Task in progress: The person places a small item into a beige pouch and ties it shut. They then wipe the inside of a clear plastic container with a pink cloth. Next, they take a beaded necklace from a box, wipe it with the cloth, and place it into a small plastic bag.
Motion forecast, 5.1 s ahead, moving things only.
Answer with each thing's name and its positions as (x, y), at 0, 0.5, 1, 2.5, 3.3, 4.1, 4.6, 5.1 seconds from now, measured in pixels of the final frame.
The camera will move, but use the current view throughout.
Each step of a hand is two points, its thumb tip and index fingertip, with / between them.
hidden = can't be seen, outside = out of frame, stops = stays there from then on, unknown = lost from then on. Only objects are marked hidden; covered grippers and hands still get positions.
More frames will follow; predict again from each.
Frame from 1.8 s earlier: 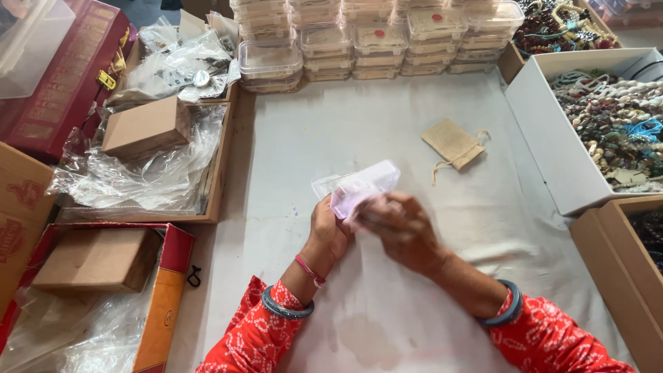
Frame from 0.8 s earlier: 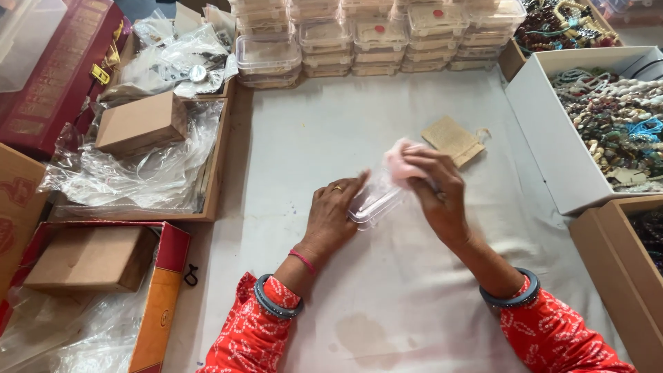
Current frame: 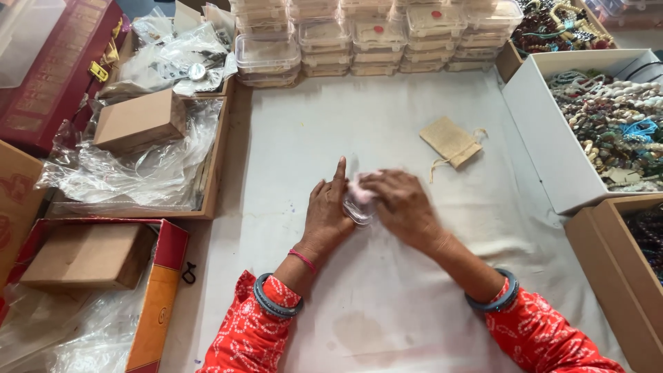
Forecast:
clear hinged plastic container: (368, 199) (370, 200) (359, 192) (368, 208) (356, 188) (372, 191) (333, 178) (375, 211)
pink cloth: (363, 191) (387, 212) (406, 172) (386, 189) (365, 194) (368, 210) (409, 188) (377, 235)
left hand: (365, 209)/(339, 158) (368, 212)/(345, 160) (341, 179)/(352, 177) (342, 187)/(367, 177) (343, 183)/(347, 155) (367, 196)/(362, 164) (315, 168)/(335, 163) (357, 187)/(380, 179)
right hand: (375, 197)/(363, 185) (404, 205)/(389, 208) (416, 180)/(407, 166) (389, 194)/(380, 187) (376, 206)/(365, 185) (368, 231)/(365, 222) (405, 189)/(399, 177) (387, 215)/(377, 202)

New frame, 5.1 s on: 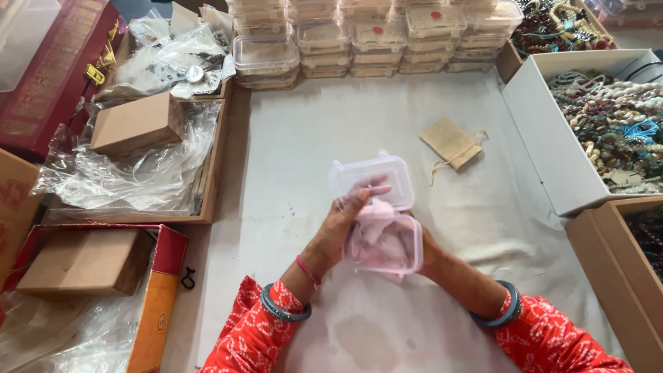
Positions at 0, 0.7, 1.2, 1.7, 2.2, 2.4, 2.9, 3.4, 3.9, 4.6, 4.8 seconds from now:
clear hinged plastic container: (379, 212) (347, 188) (346, 194) (361, 192) (364, 184) (362, 180) (364, 186) (369, 194) (364, 185) (384, 197) (387, 199)
pink cloth: (380, 236) (381, 246) (394, 205) (352, 237) (376, 212) (399, 197) (382, 199) (384, 193) (406, 201) (429, 190) (446, 157)
left hand: (362, 188)/(384, 180) (318, 174)/(349, 175) (315, 179)/(344, 175) (336, 193)/(353, 183) (345, 191)/(372, 193) (349, 190)/(376, 195) (354, 193)/(373, 198) (362, 196)/(376, 191) (334, 180)/(367, 184) (355, 203)/(360, 172) (358, 207)/(363, 173)
right hand: (391, 216)/(381, 203) (381, 224)/(374, 212) (400, 212)/(393, 189) (366, 244)/(347, 229) (381, 216)/(364, 210) (409, 200)/(392, 190) (396, 207)/(382, 188) (395, 199)/(379, 188) (404, 196)/(395, 171) (418, 185)/(426, 164) (432, 165)/(449, 146)

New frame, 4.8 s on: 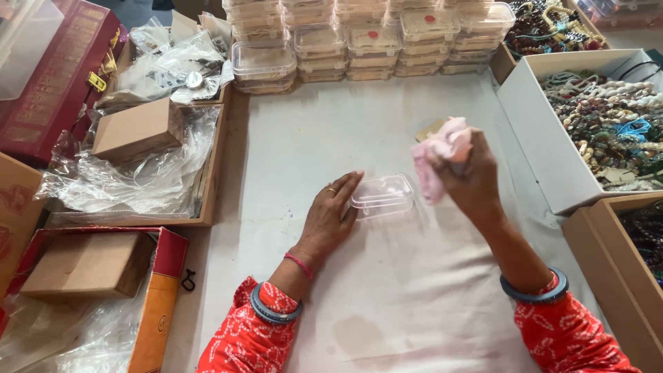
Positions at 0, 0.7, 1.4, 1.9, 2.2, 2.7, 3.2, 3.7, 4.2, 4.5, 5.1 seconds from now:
clear hinged plastic container: (382, 197) (364, 200) (361, 190) (376, 210) (380, 208) (371, 195) (378, 211) (376, 211) (378, 209) (379, 191) (375, 199)
pink cloth: (439, 153) (377, 176) (433, 178) (373, 200) (385, 182) (363, 219) (395, 186) (389, 192) (389, 192) (365, 220) (392, 190)
left hand: (353, 205)/(357, 171) (360, 210)/(345, 171) (335, 180)/(342, 187) (350, 191)/(377, 184) (348, 194)/(373, 190) (343, 191)/(365, 178) (357, 197)/(370, 183) (351, 194)/(367, 188) (359, 199)/(370, 183) (358, 196)/(371, 180) (359, 193)/(356, 172)
right hand: (425, 161)/(442, 143) (359, 194)/(351, 165) (429, 173)/(443, 155) (379, 212)/(368, 194) (392, 198)/(381, 179) (370, 226)/(358, 207) (401, 195)/(390, 182) (386, 202)/(373, 191) (399, 200)/(387, 181) (373, 223)/(358, 205) (410, 197)/(396, 180)

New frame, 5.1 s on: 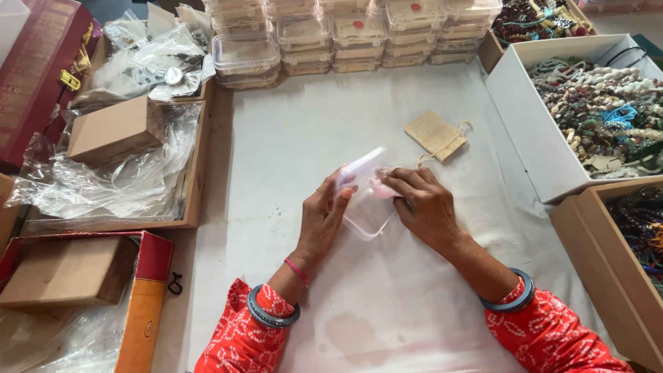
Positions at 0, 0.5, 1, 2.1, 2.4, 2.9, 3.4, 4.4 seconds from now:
clear hinged plastic container: (366, 196) (375, 187) (385, 192) (382, 192) (387, 195) (369, 190) (390, 196) (361, 190)
pink cloth: (383, 186) (363, 215) hidden hidden hidden (371, 198) (419, 208) (513, 226)
left hand: (349, 190)/(347, 169) (355, 199)/(361, 176) (362, 208)/(373, 184) (357, 208)/(369, 182) (363, 210)/(375, 184) (350, 199)/(358, 177) (358, 210)/(374, 183) (339, 183)/(316, 157)
right hand: (401, 193)/(387, 176) (367, 218)/(355, 208) (381, 208)/(377, 193) (387, 199)/(391, 184) (380, 200)/(389, 190) (362, 209)/(366, 195) (385, 208)/(382, 202) (456, 156)/(465, 139)

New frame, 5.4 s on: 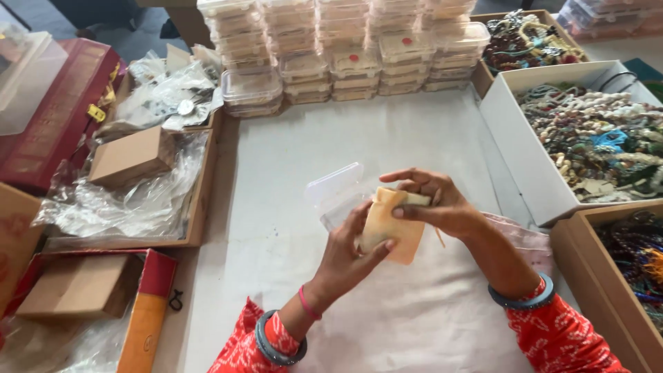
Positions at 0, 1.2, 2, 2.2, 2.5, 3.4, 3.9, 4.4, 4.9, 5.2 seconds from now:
beige drawstring pouch: (394, 225) (349, 206) (342, 212) stops
left hand: (387, 238)/(372, 202) (336, 216)/(320, 187) (341, 234)/(335, 221) (341, 234)/(335, 220) (336, 232)/(326, 209) (318, 218)/(304, 194) (349, 244)/(338, 224) (341, 237)/(338, 217) stops
right hand: (397, 214)/(384, 180) (367, 200)/(364, 178) (363, 198)/(357, 189) (365, 204)/(356, 198) (360, 208)/(351, 195) (357, 191)/(360, 186) (362, 201)/(365, 193) (354, 211)/(352, 202) (377, 221)/(381, 216) (367, 201)/(356, 198)

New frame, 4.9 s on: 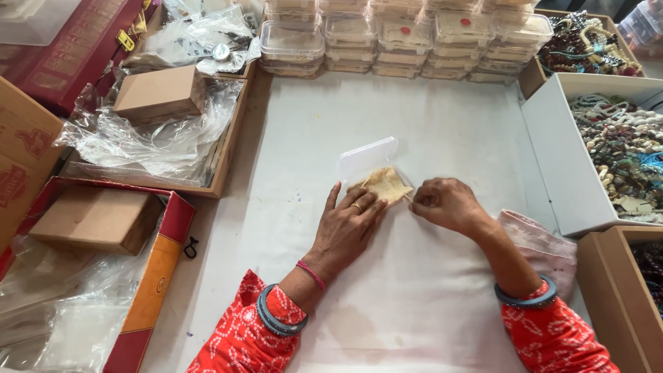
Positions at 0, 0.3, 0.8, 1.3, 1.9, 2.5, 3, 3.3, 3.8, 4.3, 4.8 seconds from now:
clear hinged plastic container: (373, 175) (373, 175) (373, 175) (373, 175) (373, 175) (373, 175) (373, 175) (373, 175) (380, 185) (384, 192) (386, 192)
left hand: (378, 216)/(383, 200) (377, 213)/(379, 199) (370, 213)/(369, 209) (375, 214)/(369, 208) (375, 213)/(368, 204) (376, 214)/(372, 197) (374, 213)/(372, 197) (373, 213)/(368, 198) (375, 215)/(338, 159) (381, 227)/(365, 178) (379, 218)/(369, 179)
right hand: (413, 208)/(418, 204) (411, 186)/(399, 181) (399, 200)/(399, 193) (399, 194)/(388, 178) (386, 197)/(381, 182) (388, 204)/(392, 199) (404, 189)/(408, 192) (410, 181)/(413, 179) (425, 165)/(415, 142) (408, 187)/(405, 171) (409, 189)/(406, 167)

